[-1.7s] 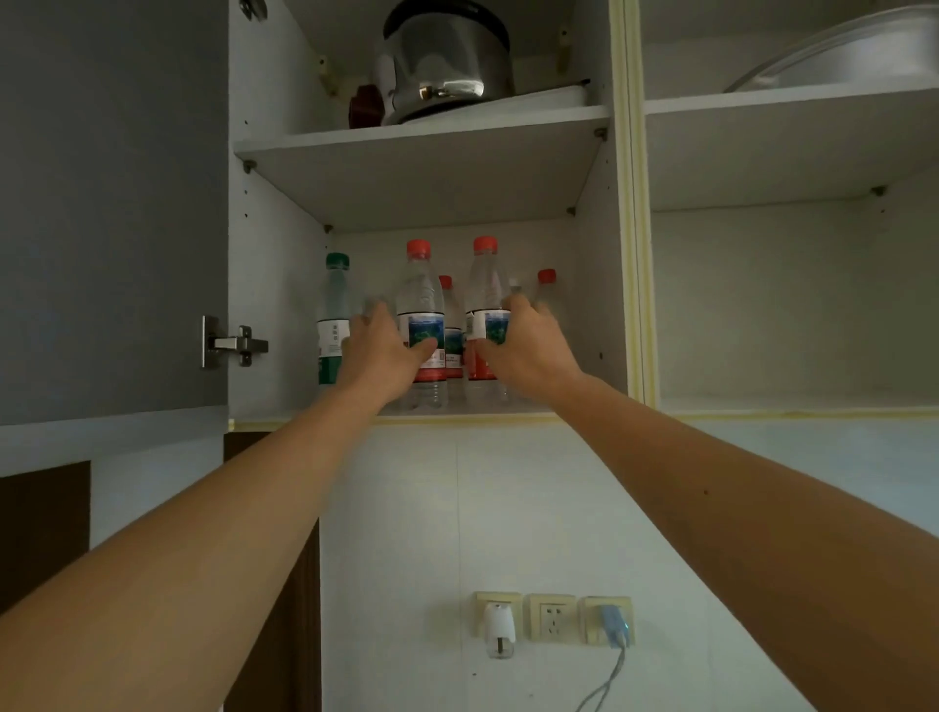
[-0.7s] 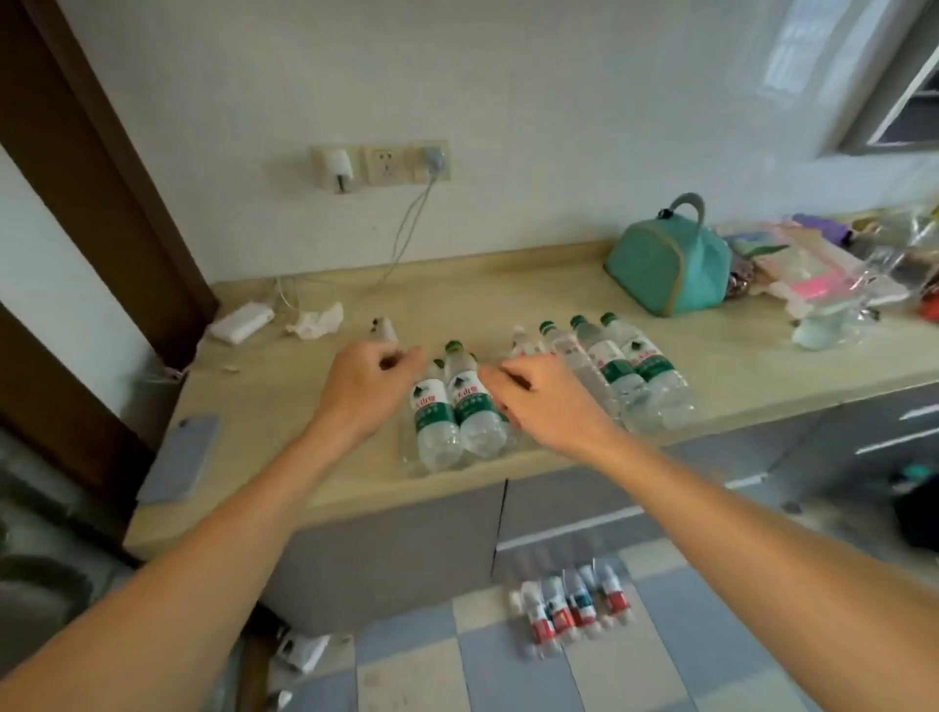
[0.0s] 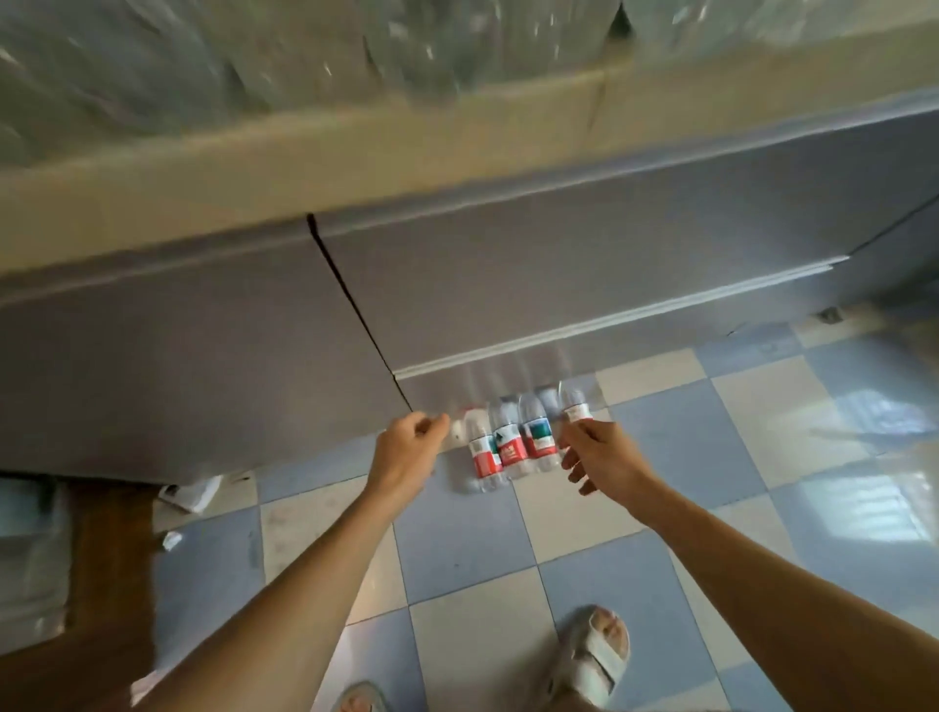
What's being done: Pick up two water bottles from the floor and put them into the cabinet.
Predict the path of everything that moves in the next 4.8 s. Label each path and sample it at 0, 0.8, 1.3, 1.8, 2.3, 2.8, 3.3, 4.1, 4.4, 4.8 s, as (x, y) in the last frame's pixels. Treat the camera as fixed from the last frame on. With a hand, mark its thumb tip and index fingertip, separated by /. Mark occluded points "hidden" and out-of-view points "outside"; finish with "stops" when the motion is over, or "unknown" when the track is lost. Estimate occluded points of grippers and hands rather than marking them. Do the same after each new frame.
red-capped water bottle: (483, 449) (483, 451) (458, 494) (450, 496) (451, 475) (444, 479) (442, 469) (420, 484) (141, 519) hidden
red-capped water bottle: (511, 439) (502, 438) (484, 492) (477, 493) (480, 460) (478, 470) (485, 461) (498, 460) (427, 461) hidden
left hand: (444, 418)/(442, 445) (490, 455)/(466, 429) (466, 473)/(450, 455) (457, 447)/(454, 439) (456, 459)/(458, 439) (448, 477)/(449, 456) (459, 486)/(441, 458) (455, 505)/(416, 471) (295, 549)/(188, 467) unknown
right hand: (566, 422)/(559, 447) (508, 448)/(510, 427) (484, 481)/(501, 460) (469, 448)/(476, 438) (479, 447)/(482, 425) (478, 468)/(481, 441) (474, 479)/(486, 450) (479, 491)/(495, 446) (399, 556)/(434, 424) unknown

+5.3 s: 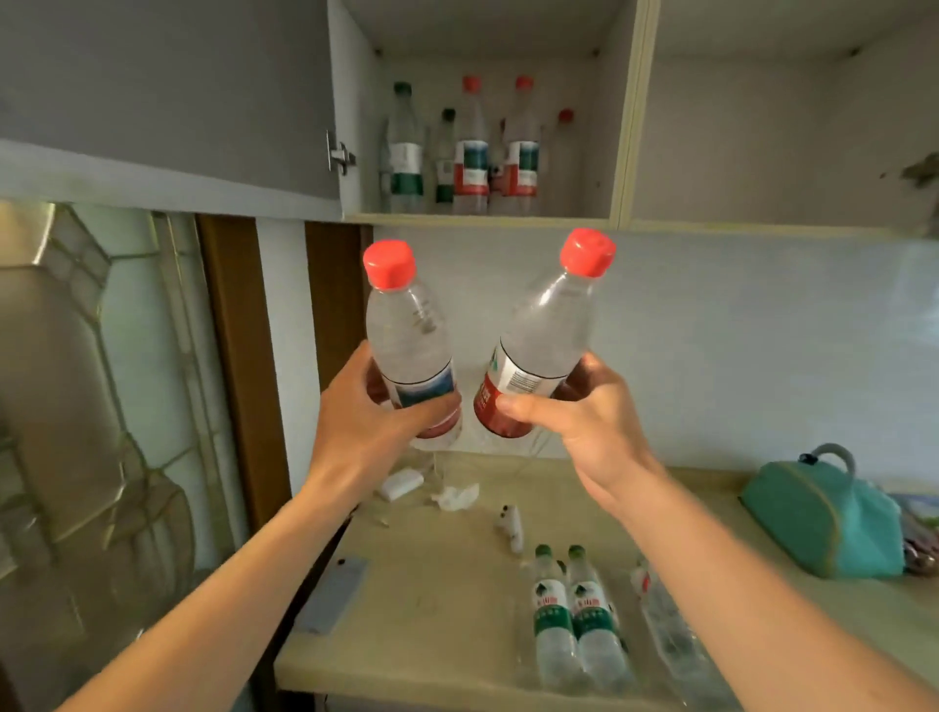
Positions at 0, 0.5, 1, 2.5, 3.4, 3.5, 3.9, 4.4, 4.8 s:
red-capped water bottle: (412, 348) (458, 168) (448, 128) (477, 151) (501, 173) (501, 173) hidden hidden hidden
red-capped water bottle: (540, 338) (602, 158) (557, 132) (517, 150) (537, 173) (537, 173) hidden hidden hidden
left hand: (458, 400)/(413, 337) (480, 199)/(444, 168) (471, 141)/(446, 126) (494, 165)/(476, 158) (510, 261)/(505, 299) (512, 301)/(506, 339) (570, 512)/(579, 561) outside outside
right hand: (502, 406)/(520, 356) (567, 203)/(584, 175) (541, 149)/(554, 143) (504, 180)/(517, 174) (566, 294)/(596, 320) (575, 336)/(606, 356) (649, 556)/(670, 601) outside outside

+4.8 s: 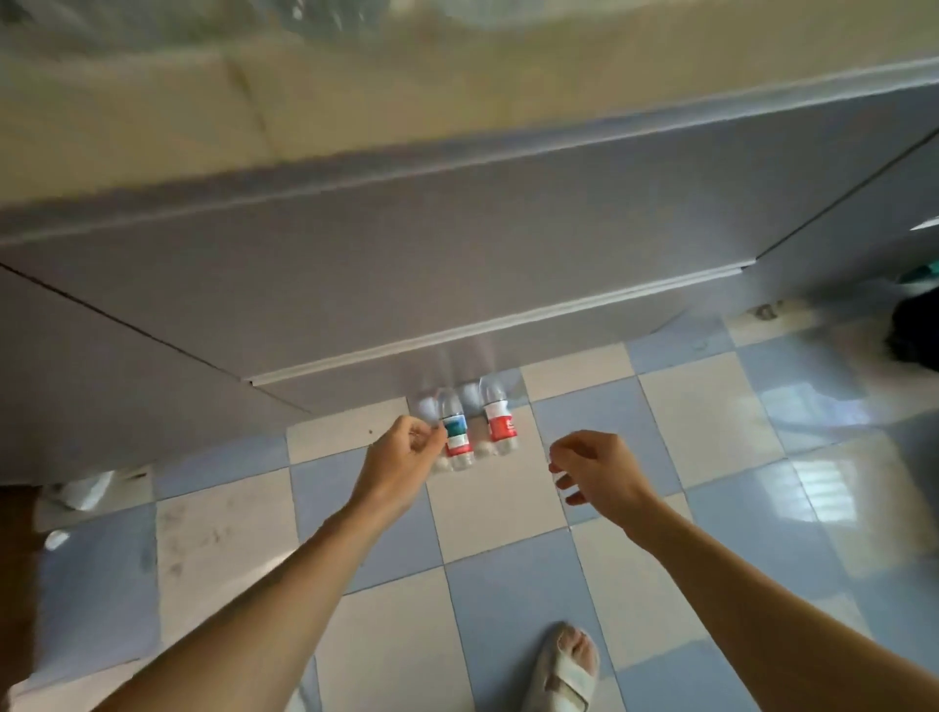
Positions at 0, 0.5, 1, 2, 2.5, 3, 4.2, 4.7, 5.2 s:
red-capped water bottle: (455, 429) (456, 425) (456, 447) (448, 487) (447, 444) (441, 437) (370, 462) outside hidden
red-capped water bottle: (499, 415) (499, 415) (484, 448) (478, 488) (472, 447) (476, 450) (433, 449) outside hidden
left hand: (443, 424)/(433, 435) (472, 444)/(449, 428) (476, 474)/(451, 445) (451, 445)/(447, 429) (447, 448)/(452, 433) (444, 446)/(441, 411) (401, 486)/(374, 457) outside unknown
right hand: (556, 451)/(549, 460) (508, 434)/(518, 420) (475, 478)/(494, 451) (464, 450)/(473, 430) (470, 447)/(472, 431) (470, 466)/(488, 437) (413, 475)/(434, 439) outside unknown

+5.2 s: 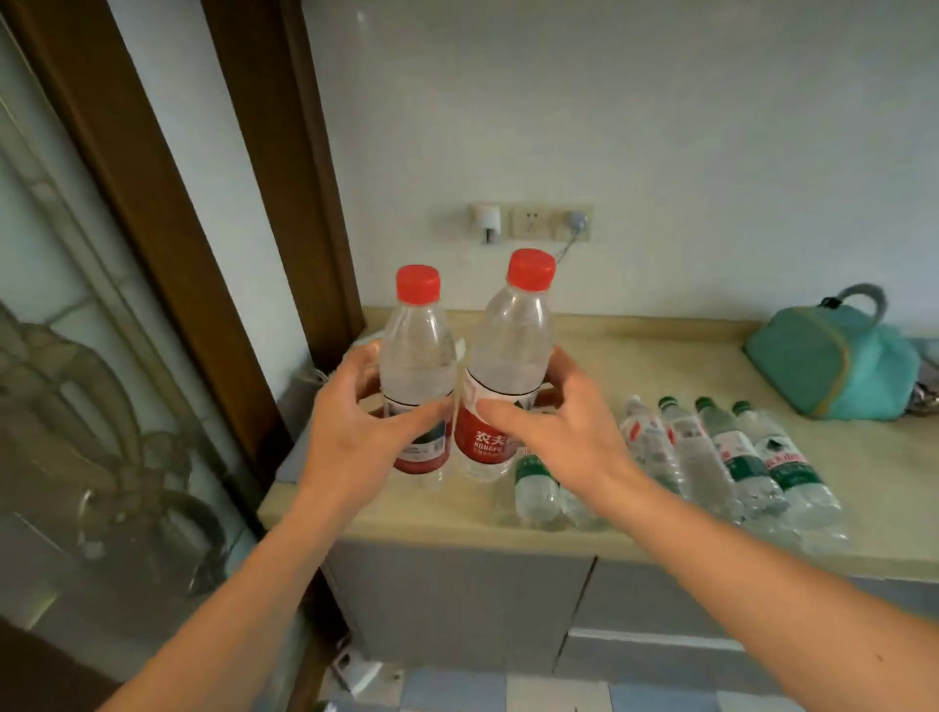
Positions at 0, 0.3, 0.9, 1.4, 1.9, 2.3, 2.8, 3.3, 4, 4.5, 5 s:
red-capped water bottle: (418, 376) (365, 114) outside outside outside outside outside stops
red-capped water bottle: (505, 367) (485, 110) outside outside outside stops
left hand: (456, 400)/(403, 337) (388, 111)/(343, 57) outside outside outside outside outside outside outside outside outside
right hand: (480, 403)/(506, 359) (455, 142)/(483, 104) outside outside outside outside outside outside outside outside outside

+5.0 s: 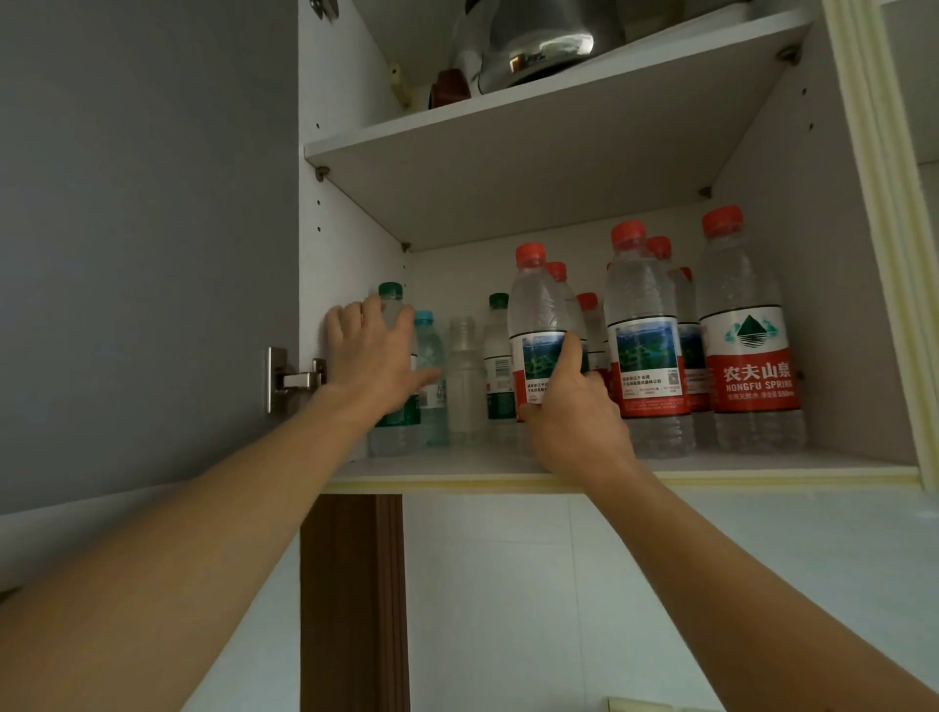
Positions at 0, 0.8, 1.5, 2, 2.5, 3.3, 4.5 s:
red-capped water bottle: (568, 349) (568, 349) (568, 349) (568, 349) (568, 349) (511, 361) (488, 358)
red-capped water bottle: (544, 354) (472, 362) (446, 366) stops
red-capped water bottle: (644, 342) (644, 342) (644, 342) (644, 342) (642, 342) (640, 340) (547, 360)
left hand: (444, 370)/(408, 304) (362, 385)/(354, 354) (365, 386)/(349, 355) (404, 377)/(377, 349) (575, 331)/(527, 272) (547, 365)/(523, 287) (516, 338)/(498, 289)
right hand: (528, 413)/(569, 328) (463, 413)/(487, 371) (433, 415)/(454, 387) (547, 341)/(547, 337) (614, 386)/(672, 305) (619, 387)/(669, 310) (532, 406)/(548, 377)

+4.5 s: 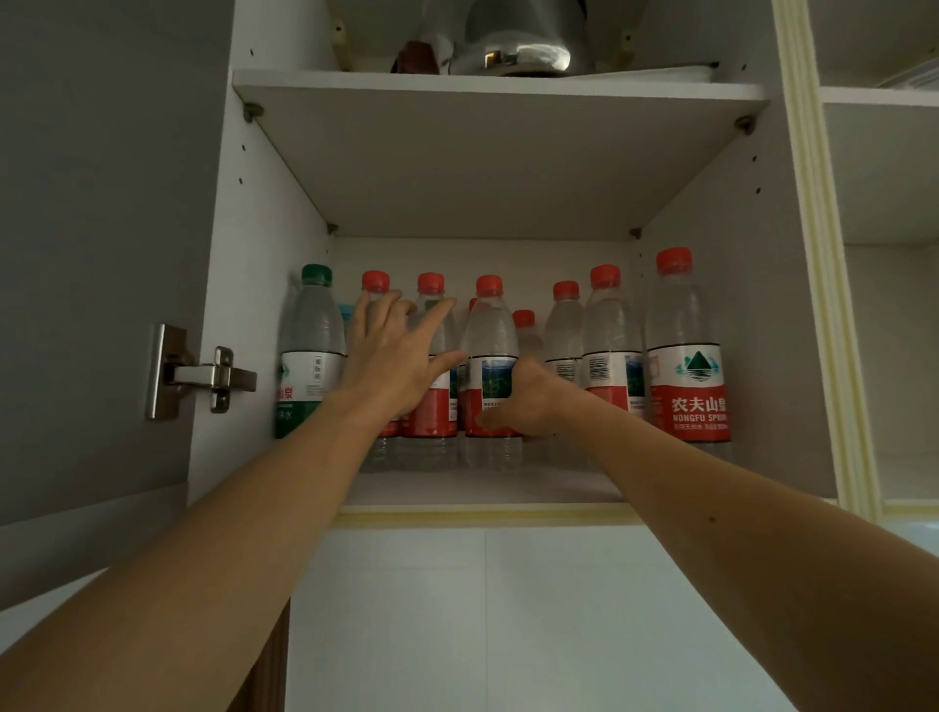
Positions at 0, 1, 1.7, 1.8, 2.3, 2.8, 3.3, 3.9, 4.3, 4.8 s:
red-capped water bottle: (568, 370) (568, 370) (568, 370) (568, 370) (568, 370) (568, 370) (566, 375) (543, 373) stops
left hand: (464, 347)/(447, 292) (497, 331)/(474, 273) (647, 364)/(618, 249) (647, 360)/(620, 249) (654, 360)/(621, 254) (642, 305)/(593, 238) (570, 292)/(567, 279) (549, 283)/(541, 281) (624, 332)/(607, 247) (655, 392)/(636, 295)
right hand: (476, 422)/(491, 392) (644, 400)/(673, 326) (658, 414)/(715, 340) (660, 414)/(715, 340) (671, 427)/(696, 383) (664, 434)/(684, 397) (642, 419)/(668, 352) (637, 425)/(668, 353) (663, 436)/(682, 368) (665, 431)/(684, 386)

